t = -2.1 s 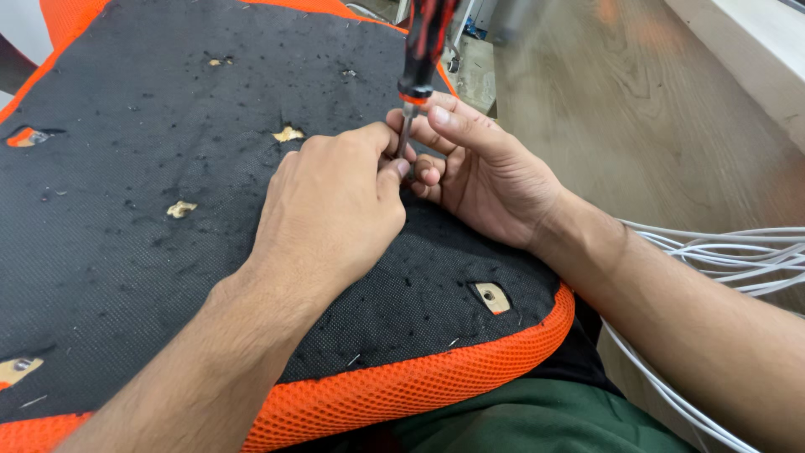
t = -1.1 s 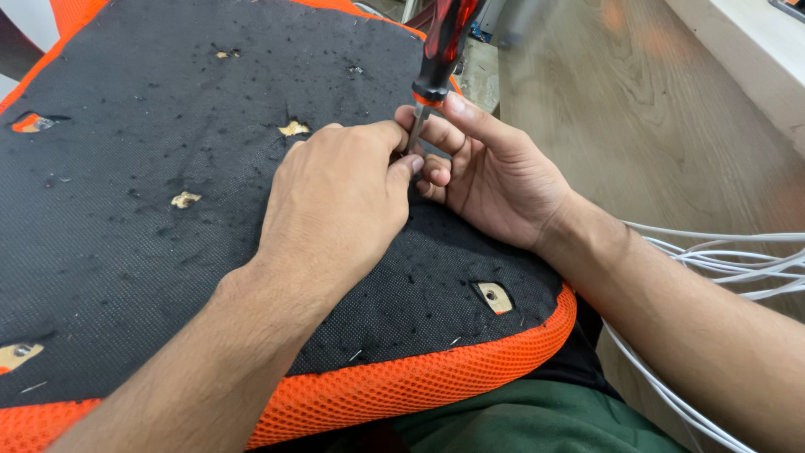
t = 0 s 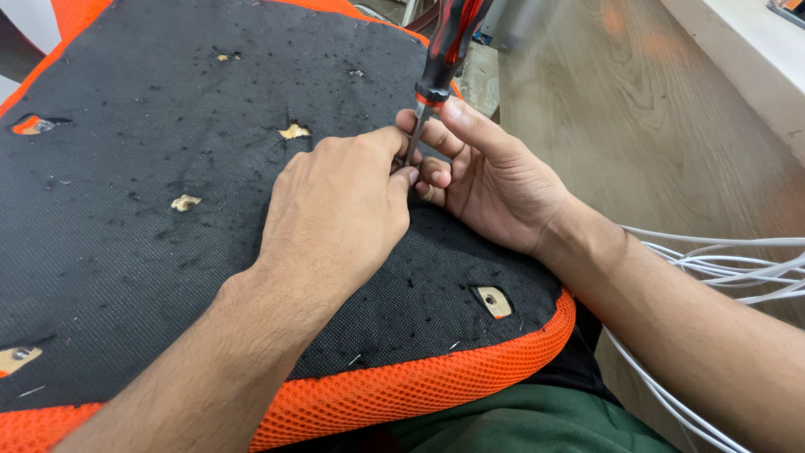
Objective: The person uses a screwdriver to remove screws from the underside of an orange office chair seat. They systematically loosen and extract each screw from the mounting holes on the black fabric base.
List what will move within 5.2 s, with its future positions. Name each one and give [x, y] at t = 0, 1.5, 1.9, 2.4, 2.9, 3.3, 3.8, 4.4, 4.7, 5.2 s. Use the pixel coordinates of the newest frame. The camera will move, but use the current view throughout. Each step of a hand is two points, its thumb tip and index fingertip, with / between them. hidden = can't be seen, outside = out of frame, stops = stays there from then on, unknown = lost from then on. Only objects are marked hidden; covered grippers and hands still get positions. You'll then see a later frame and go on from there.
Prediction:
red and black screwdriver: [438, 73] [441, 76] [447, 77] [507, 92] [517, 90] [506, 83] [505, 90] [511, 92] [513, 93] [532, 109]
left hand: [407, 169]/[402, 173] [412, 166]/[406, 172] [409, 171]/[408, 177] [359, 188]/[357, 147] [351, 188]/[355, 172] [305, 169]/[254, 116] [370, 207]/[327, 147] [394, 227]/[322, 159] [381, 219]/[320, 151] [449, 265]/[407, 182]
right hand: [452, 101]/[418, 110] [455, 103]/[425, 110] [456, 106]/[431, 106] [450, 106]/[422, 102] [459, 120]/[439, 100] [456, 118]/[426, 112] [476, 122]/[434, 108] [476, 102]/[426, 109] [466, 113]/[432, 105] [454, 109]/[437, 99]

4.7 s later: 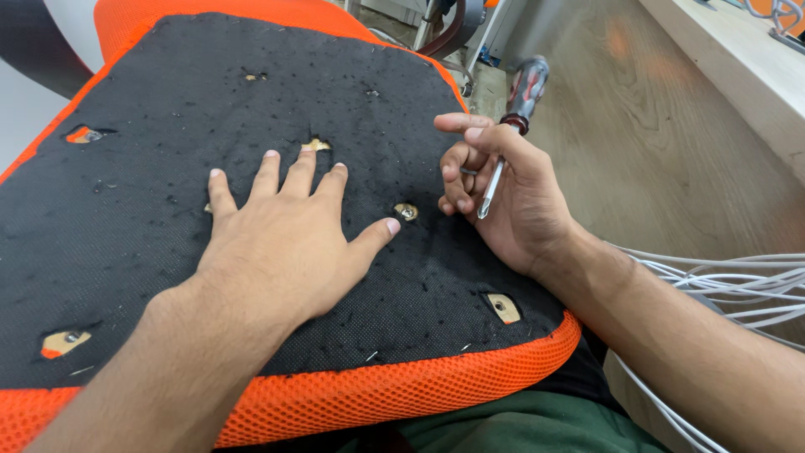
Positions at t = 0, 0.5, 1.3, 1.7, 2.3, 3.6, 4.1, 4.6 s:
red and black screwdriver: [518, 113] [536, 129] [562, 128] [527, 110] [580, 102] [527, 131] stops
left hand: [390, 228]/[333, 161] [454, 274]/[415, 193] [430, 246]/[410, 210] [446, 261]/[412, 198] [445, 261]/[411, 197] [421, 231]/[404, 222] [413, 229]/[399, 211] [404, 214]/[403, 213]
right hand: [473, 131]/[441, 121] [462, 127]/[446, 116] [510, 109]/[480, 119] [501, 108]/[466, 134] [537, 94]/[501, 103] [474, 118]/[431, 160] [477, 116]/[426, 159] [480, 112]/[427, 163]

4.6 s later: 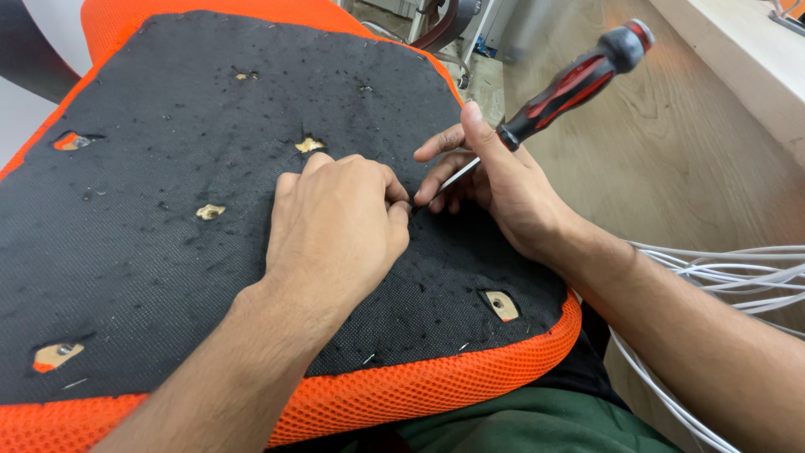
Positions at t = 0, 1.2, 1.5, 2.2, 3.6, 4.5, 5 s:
red and black screwdriver: [525, 122] [543, 120] [553, 117] [554, 107] [551, 116] [515, 132] [493, 137]
small silver screw: hidden [412, 199] [423, 201] [509, 263] [503, 254] [487, 230] hidden
left hand: [400, 211]/[400, 210] [390, 209]/[396, 172] [416, 216]/[408, 193] [505, 293]/[483, 268] [493, 266]/[486, 248] [492, 245]/[485, 227] [470, 225]/[462, 216]
right hand: [477, 105]/[424, 159] [506, 93]/[440, 145] [521, 87]/[449, 139] [512, 92]/[474, 140] [518, 105]/[471, 152] [478, 136]/[446, 177] [462, 141]/[430, 182]

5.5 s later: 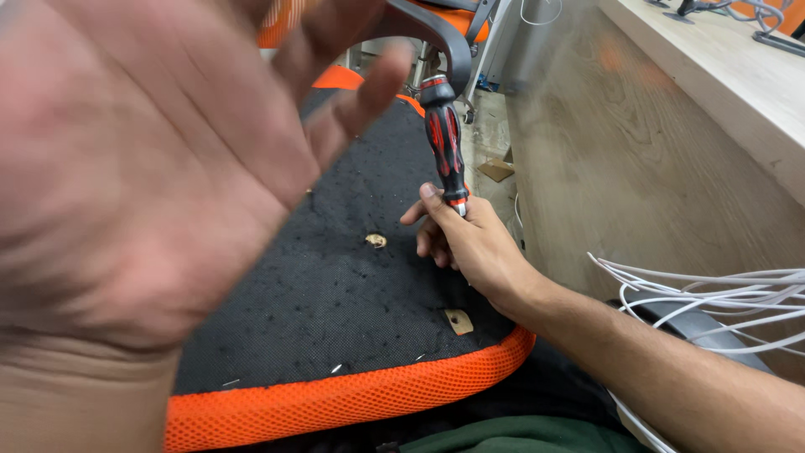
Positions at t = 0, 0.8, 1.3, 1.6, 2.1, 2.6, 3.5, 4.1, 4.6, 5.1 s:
red and black screwdriver: [453, 180] [457, 175] [455, 177] [457, 175] [456, 186] [496, 160] [536, 154] [524, 155] [521, 155] [516, 155]
small silver screw: hidden hidden hidden hidden hidden [469, 261] [474, 265] [469, 262] [457, 249] [465, 285]
left hand: [268, 100]/[265, 78] [291, 36]/[277, 32] [316, 88]/[297, 87] [320, 77]/[304, 86] [416, 105]/[426, 145] [471, 293]/[441, 243] [468, 268]/[463, 267] [478, 272]/[471, 259] [452, 242]/[458, 232] [464, 290]/[464, 278]
right hand: [426, 190]/[407, 228] [430, 184]/[411, 223] [430, 185]/[410, 225] [430, 185]/[410, 225] [431, 185]/[411, 225] [467, 167]/[442, 204] [503, 148]/[469, 179] [491, 150]/[457, 187] [492, 149]/[456, 184] [488, 151]/[454, 191]

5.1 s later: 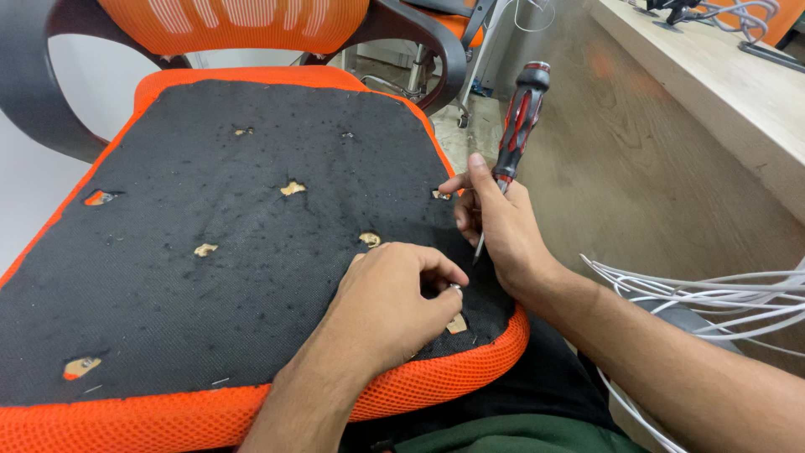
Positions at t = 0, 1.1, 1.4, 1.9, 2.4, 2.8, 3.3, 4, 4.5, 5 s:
red and black screwdriver: [507, 161] [506, 161] [505, 161] [503, 164] [496, 167] [491, 168] [491, 167] [507, 161] [511, 149] [510, 176]
left hand: [455, 292]/[455, 281] [450, 302]/[454, 290] [456, 309]/[461, 298] [471, 311]/[463, 300] [469, 312]/[476, 298] [464, 310]/[470, 281] [463, 310]/[464, 270] [467, 301]/[471, 305] [466, 297]/[463, 298] [463, 294]/[446, 285]
right hand: [480, 156]/[446, 196] [475, 158]/[446, 197] [475, 157]/[446, 197] [472, 160]/[441, 209] [464, 165]/[437, 220] [459, 165]/[436, 220] [460, 164]/[435, 219] [481, 160]/[453, 195] [485, 144]/[453, 183] [477, 173]/[447, 224]

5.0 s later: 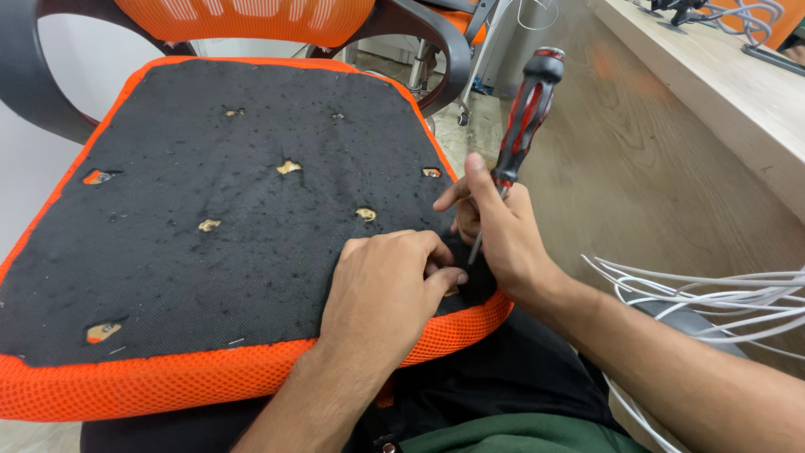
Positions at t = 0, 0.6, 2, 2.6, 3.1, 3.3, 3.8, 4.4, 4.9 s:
red and black screwdriver: [509, 161] [523, 168] [510, 180] [504, 170] [493, 170] [494, 170] [492, 168] [485, 163] [484, 166]
left hand: [462, 275]/[446, 266] [466, 281]/[449, 276] [458, 271]/[454, 268] [452, 271]/[454, 267] [444, 274]/[451, 259] [444, 275]/[450, 259] [445, 273]/[455, 259] stops
right hand: [477, 158]/[447, 209] [489, 156]/[447, 203] [448, 180]/[423, 223] [448, 172]/[419, 215] [449, 175]/[416, 210] [443, 179]/[413, 213] [449, 177]/[411, 205] [440, 192]/[402, 225] [441, 188]/[400, 232]

